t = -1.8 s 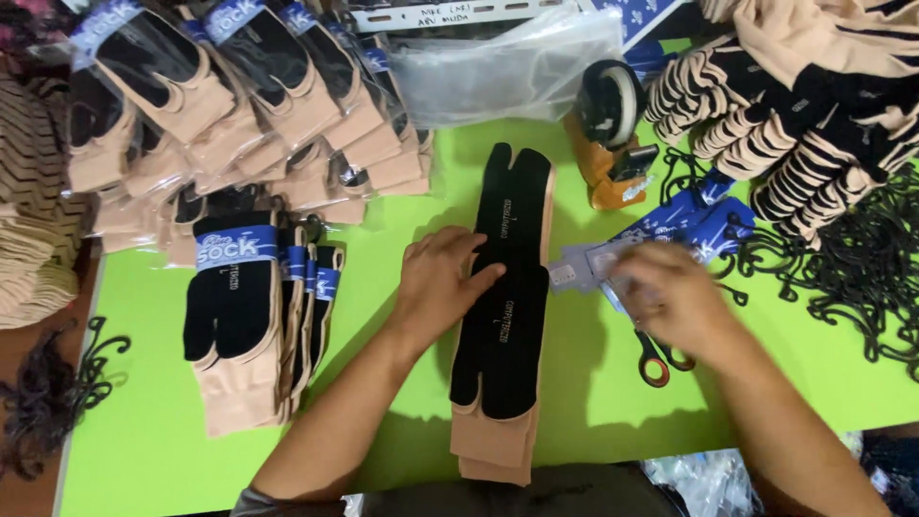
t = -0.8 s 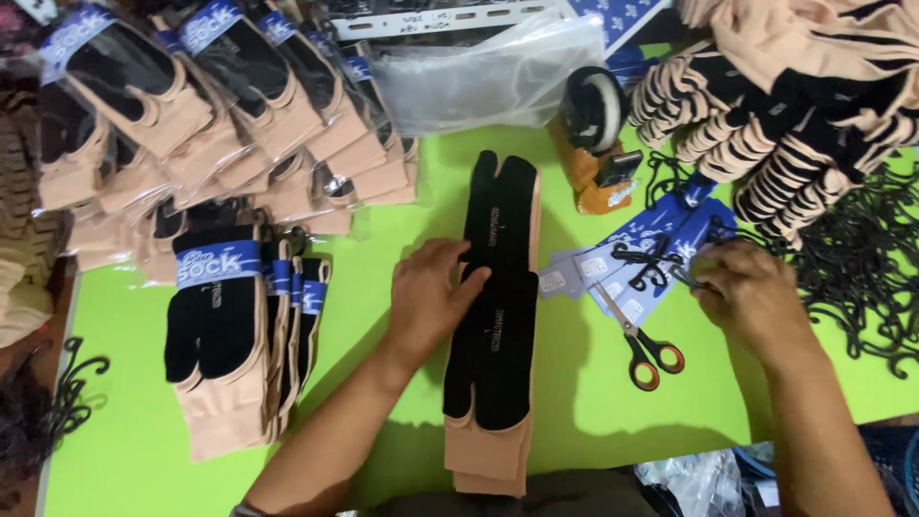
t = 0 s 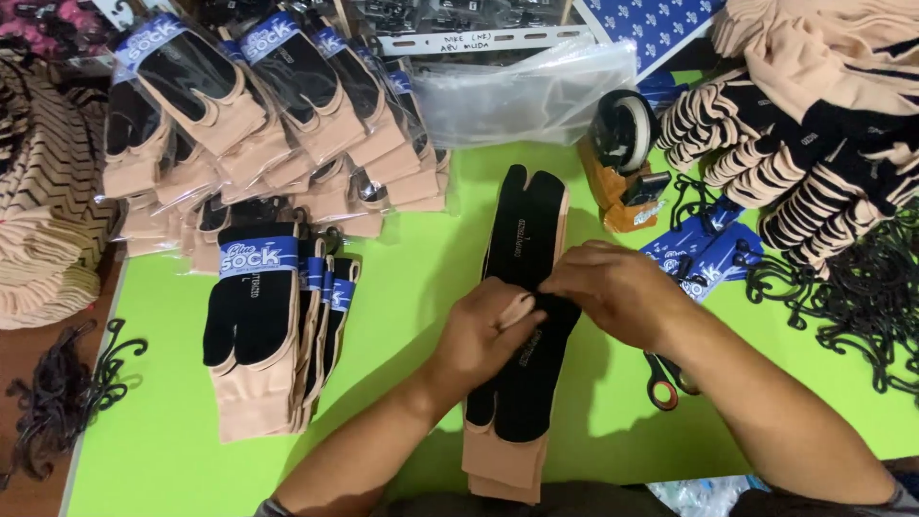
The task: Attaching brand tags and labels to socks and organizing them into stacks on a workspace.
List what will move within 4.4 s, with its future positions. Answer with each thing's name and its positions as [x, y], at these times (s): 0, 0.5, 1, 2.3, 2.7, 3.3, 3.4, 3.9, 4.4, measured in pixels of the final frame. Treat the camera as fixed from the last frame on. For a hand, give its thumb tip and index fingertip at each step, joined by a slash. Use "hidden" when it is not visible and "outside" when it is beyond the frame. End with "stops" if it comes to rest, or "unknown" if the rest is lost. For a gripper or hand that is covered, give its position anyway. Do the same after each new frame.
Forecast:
black and beige split-toe sock pair: [514, 381] [510, 364] [515, 362] [532, 263] [516, 283] stops
blue paper sock label: hidden hidden [647, 260] [567, 269] [528, 329] [509, 321] [515, 320] [516, 329] [517, 330]
black plastic hanger hook: [543, 290] [529, 251] [529, 251] hidden [519, 383] stops
left hand: [540, 310]/[530, 309] [506, 282]/[479, 235] [503, 289]/[496, 254] [500, 279]/[491, 242] [482, 339]/[506, 321] [485, 332]/[496, 303] [492, 332]/[503, 304] [507, 347]/[516, 320] [516, 348]/[519, 317]
right hand: [561, 288]/[547, 291] [624, 288]/[621, 275] [642, 249]/[634, 240] [566, 285]/[562, 249] [573, 342]/[554, 329] [532, 328]/[515, 311] [527, 348]/[514, 312] [652, 169]/[642, 168] [599, 267]/[576, 265]

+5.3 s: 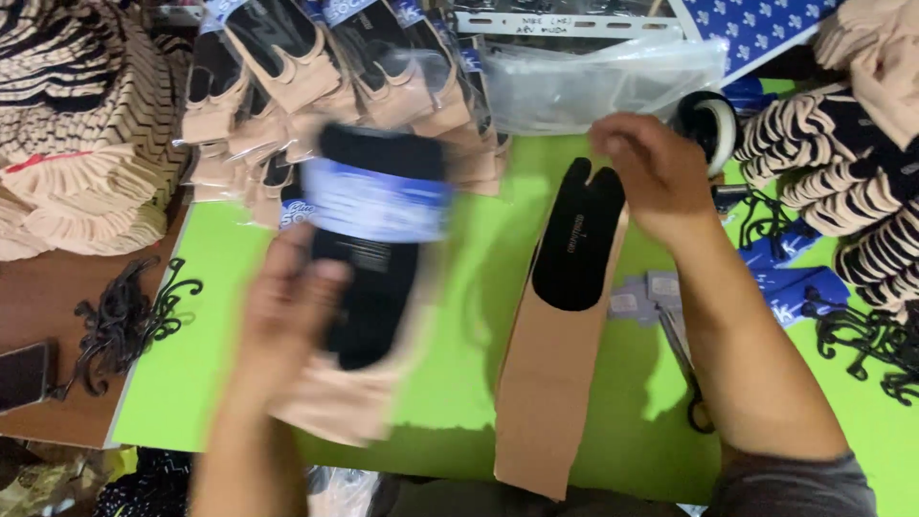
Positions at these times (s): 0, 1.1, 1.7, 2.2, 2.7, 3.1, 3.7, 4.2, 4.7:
black and beige split-toe sock pair: [362, 284] [305, 267] stops
black and beige split-toe sock pair: [560, 323] [551, 354] [546, 363] [550, 358] [546, 360] [549, 363] [544, 350] [552, 353] [552, 353]
blue paper sock label: [373, 203] [312, 201] stops
blue paper sock label: hidden hidden hidden hidden hidden hidden hidden [672, 278] [690, 267]
black plastic hanger hook: hidden hidden [767, 231] [678, 305] [644, 226] [571, 261] [582, 235] stops
left hand: [338, 274]/[316, 224] [507, 253]/[541, 203] [585, 331]/[602, 292] [651, 349]/[650, 280] [563, 274]/[540, 266] [591, 299]/[568, 294] [546, 258]/[524, 227] [606, 326]/[594, 261] [572, 316]/[562, 267]
right hand: [612, 137]/[595, 120] [553, 411]/[534, 400] [766, 244]/[774, 242] [705, 312]/[688, 270] [636, 241]/[634, 223] [576, 272]/[564, 271] [684, 286]/[682, 281] [673, 279]/[673, 278] [686, 263]/[688, 262]

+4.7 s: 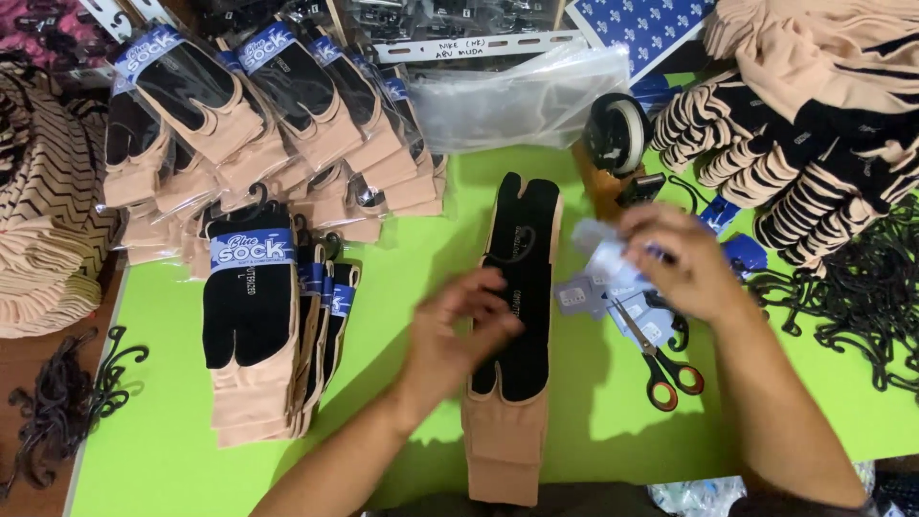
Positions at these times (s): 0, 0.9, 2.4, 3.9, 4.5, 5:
black and beige split-toe sock pair: [508, 362] [510, 358] [513, 283] stops
blue paper sock label: [625, 258] [534, 288] [510, 325] [504, 337] [510, 332] [512, 333]
black plastic hanger hook: [521, 244] [521, 244] [517, 392] stops
left hand: [520, 323]/[504, 278] [495, 296]/[475, 291] [482, 345]/[496, 332] [493, 344]/[510, 329] [506, 348]/[510, 318] [506, 349]/[511, 320]
right hand: [621, 255]/[623, 254] [613, 298]/[575, 261] [561, 356]/[547, 349] [521, 323]/[510, 321] [657, 157]/[632, 167] [641, 158]/[637, 172]

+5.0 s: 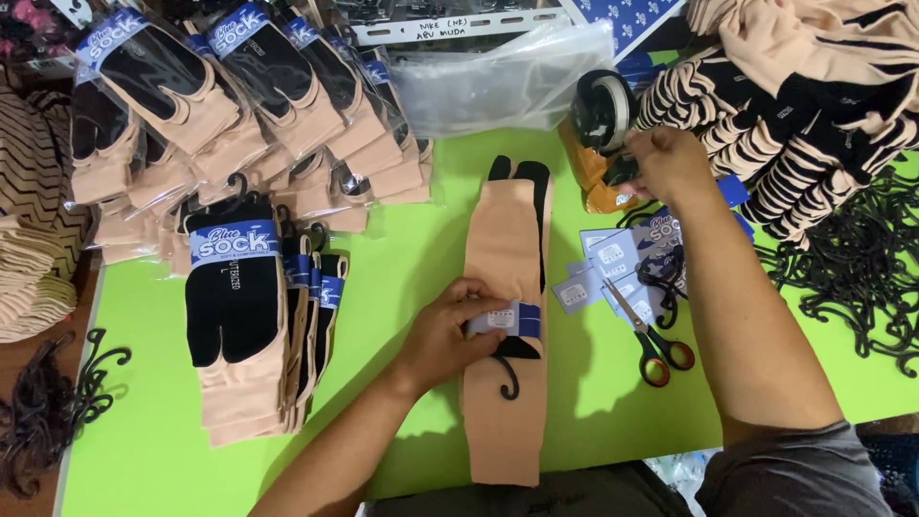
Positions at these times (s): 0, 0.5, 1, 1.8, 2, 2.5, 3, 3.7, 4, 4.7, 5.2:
black and beige split-toe sock pair: [504, 267] [505, 269] [506, 265] [236, 337] [226, 346] stops
black and beige split-toe sock pair: [504, 419] [504, 419] [504, 419] [509, 318] [511, 317] [499, 339] [495, 365] stops
blue paper sock label: [507, 319] [506, 321] [501, 322] [226, 273] stops
blue paper sock label: [658, 233] [658, 233] [658, 233] [658, 233] [658, 233] [658, 233] [658, 233] [658, 233] [643, 235] [612, 217] [612, 217]
black plastic hanger hook: [508, 378] [509, 379] [510, 378] [226, 194] stops
black plastic hanger hook: hidden hidden hidden hidden hidden hidden hidden [649, 224] [642, 227] [583, 286] [531, 282]
left hand: [502, 336]/[506, 306] [502, 335]/[506, 308] [502, 334]/[509, 306] [212, 301]/[181, 267] [189, 308]/[115, 268] [470, 264]/[498, 245] [520, 316]/[527, 273] [528, 326]/[538, 285] [489, 272]/[482, 256] [511, 277]/[494, 298] [523, 282]/[512, 292]
right hand: [629, 138]/[626, 153] [645, 169]/[636, 170] [516, 322]/[493, 261] [526, 172]/[525, 156] [534, 168]/[532, 164] [616, 250]/[546, 245] [606, 317]/[599, 303] [637, 230]/[636, 209] [645, 235]/[657, 234] [585, 292]/[584, 285] [541, 275]/[532, 277]

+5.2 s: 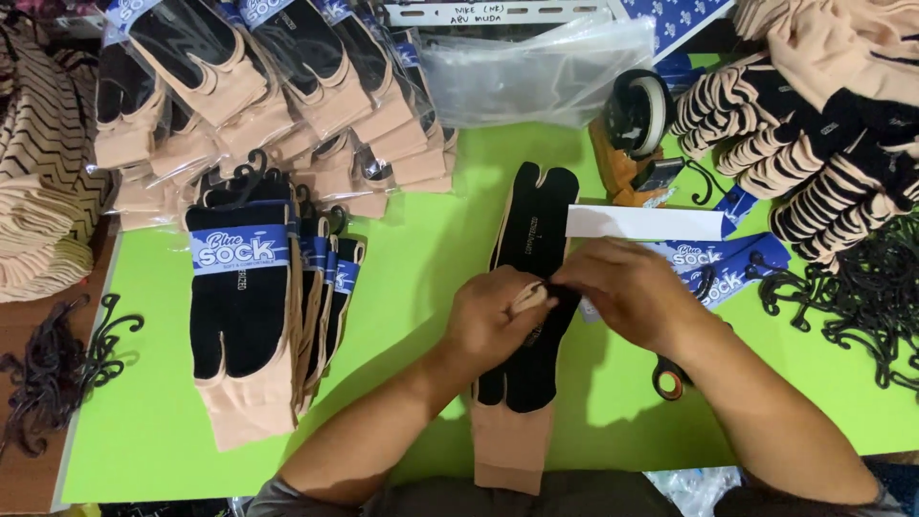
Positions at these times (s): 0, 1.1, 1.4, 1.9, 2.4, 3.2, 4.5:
black and beige split-toe sock pair: [517, 366] [519, 354] [519, 354] [519, 351] [536, 220] [531, 262] [527, 259]
blue paper sock label: [645, 223] [551, 332] [526, 279] [531, 280] [527, 270] [526, 314] [529, 311]
black plastic hanger hook: [554, 283] [539, 233] [539, 233] [539, 233] [541, 348] [536, 371] [533, 367]
left hand: [549, 283]/[535, 292] [521, 321]/[529, 319] [447, 276]/[470, 271] [506, 284]/[493, 270] [490, 291]/[523, 271] [507, 322]/[517, 296] [520, 326]/[528, 297]
right hand: [567, 277]/[557, 278] [569, 374]/[563, 344] [586, 282]/[572, 265] [546, 293]/[556, 252] [574, 290]/[572, 298] [548, 314]/[536, 306] [651, 208]/[650, 208]

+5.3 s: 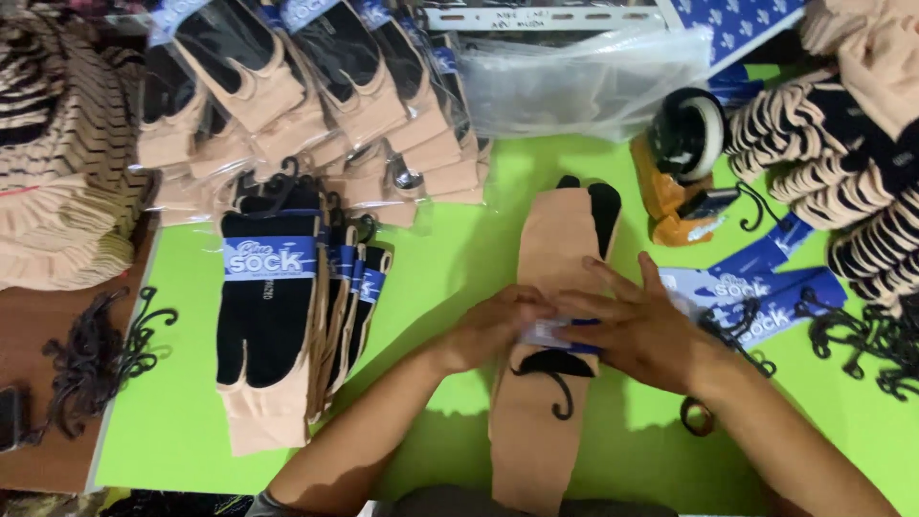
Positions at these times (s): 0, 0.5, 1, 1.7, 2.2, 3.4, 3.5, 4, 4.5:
black and beige split-toe sock pair: [557, 280] [350, 333] [271, 305] stops
black and beige split-toe sock pair: [537, 442] [537, 442] [553, 336] [549, 362] [540, 382] [546, 385] stops
blue paper sock label: [560, 335] [345, 250] [264, 228] stops
black plastic hanger hook: [561, 396] [418, 283] [265, 162] stops
black plastic hanger hook: hidden hidden hidden hidden hidden [619, 340] [621, 337] [673, 288] [611, 292]
left hand: [556, 305]/[553, 295] [294, 317]/[272, 261] [250, 340]/[177, 281] [534, 266]/[542, 254] [577, 342]/[595, 299] [561, 308]/[545, 301] [563, 311]/[549, 293] [581, 312]/[572, 305] [575, 306]/[573, 295]
right hand: [598, 347]/[556, 336] [542, 212]/[534, 160] [593, 193]/[592, 158] [584, 341]/[577, 334] [714, 331]/[700, 300] [616, 340]/[626, 334] [623, 341]/[627, 334] [673, 290]/[663, 276] [621, 294]/[607, 296]

